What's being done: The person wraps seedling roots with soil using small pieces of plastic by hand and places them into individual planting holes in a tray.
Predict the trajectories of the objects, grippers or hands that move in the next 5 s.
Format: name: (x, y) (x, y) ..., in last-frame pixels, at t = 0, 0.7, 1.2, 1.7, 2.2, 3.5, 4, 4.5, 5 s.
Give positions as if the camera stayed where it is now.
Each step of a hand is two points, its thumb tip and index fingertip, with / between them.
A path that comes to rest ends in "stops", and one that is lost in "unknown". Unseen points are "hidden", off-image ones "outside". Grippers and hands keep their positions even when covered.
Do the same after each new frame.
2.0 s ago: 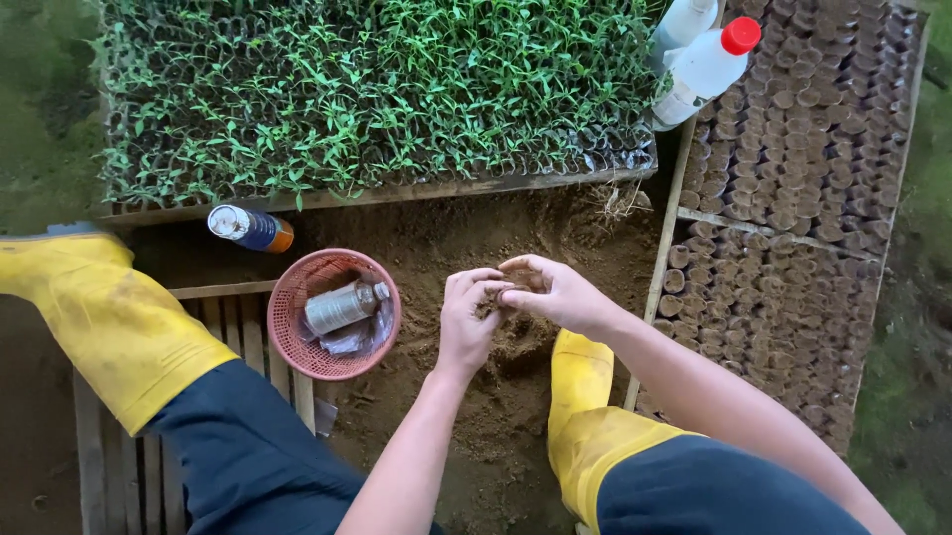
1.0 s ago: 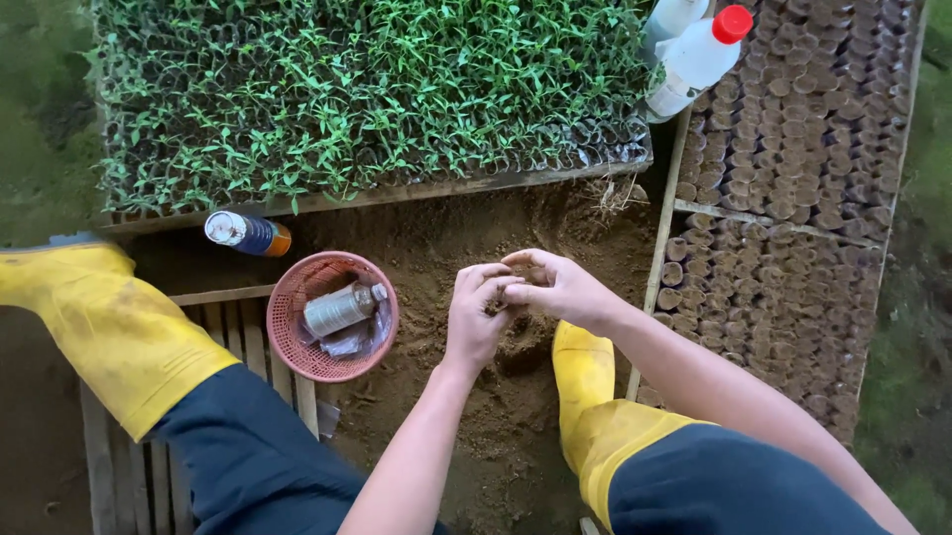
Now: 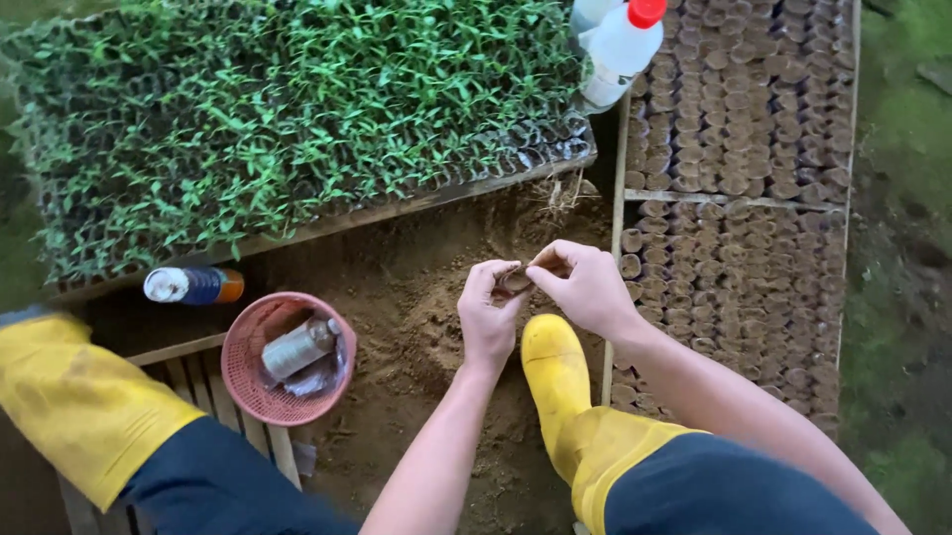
small plastic-wrapped soil plug: (513, 281) (658, 214) (645, 210) (635, 213) stops
left hand: (535, 283)/(517, 263) (641, 257)/(619, 218) (635, 244)/(622, 248) (639, 246)/(627, 253) (638, 294)/(623, 300) (659, 286)/(648, 279) (671, 286)/(647, 275) (691, 289)/(655, 273) (693, 283)/(661, 269)
right hand: (533, 274)/(532, 267) (676, 202)/(671, 198) (654, 202)/(656, 201) (638, 207)/(648, 200) (652, 285)/(649, 282) (674, 285)/(676, 281) (681, 269)/(679, 264) (698, 230)/(696, 222) (653, 211)/(659, 195)

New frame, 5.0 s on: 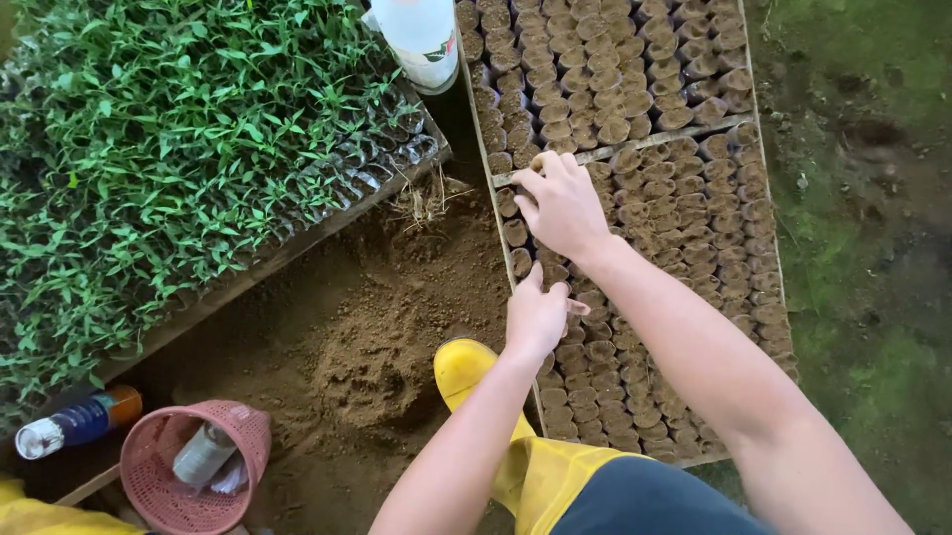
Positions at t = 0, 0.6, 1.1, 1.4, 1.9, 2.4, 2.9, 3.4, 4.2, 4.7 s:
left hand: (563, 287)/(539, 268) (516, 269)/(510, 283) (507, 256)/(505, 269) (524, 256)/(508, 213) (542, 256)/(523, 204) (561, 211)/(561, 183) (563, 196)/(553, 187) (553, 200)/(547, 191) (555, 207)/(545, 192) (551, 212)/(533, 181)
right hand: (518, 200)/(517, 181) (517, 248)/(523, 247) (524, 252)/(524, 253) (544, 213)/(560, 175) (543, 217)/(552, 174) (571, 238)/(576, 232) (560, 225)/(567, 220) (586, 194)/(593, 187) (578, 189)/(577, 185) (611, 182)/(621, 174)

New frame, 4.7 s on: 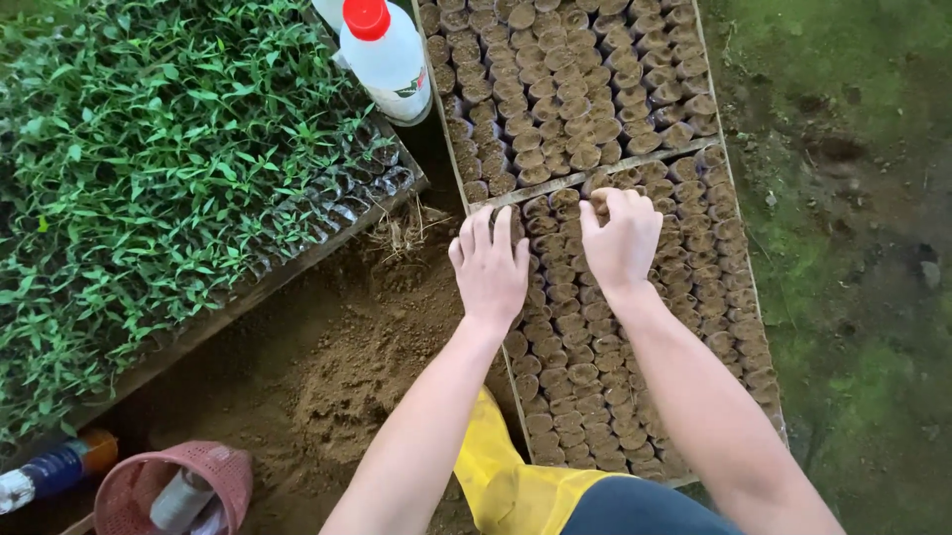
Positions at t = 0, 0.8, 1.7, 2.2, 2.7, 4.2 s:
left hand: (525, 240)/(507, 211) (532, 277)/(509, 231) (422, 346)/(412, 325) (277, 456)/(271, 443) (254, 487)/(252, 472) (269, 482)/(256, 457)
right hand: (584, 207)/(593, 200) (580, 210)/(571, 208) (441, 323)/(437, 320) (376, 448)/(371, 428) (358, 378)/(366, 343) (300, 459)/(281, 426)

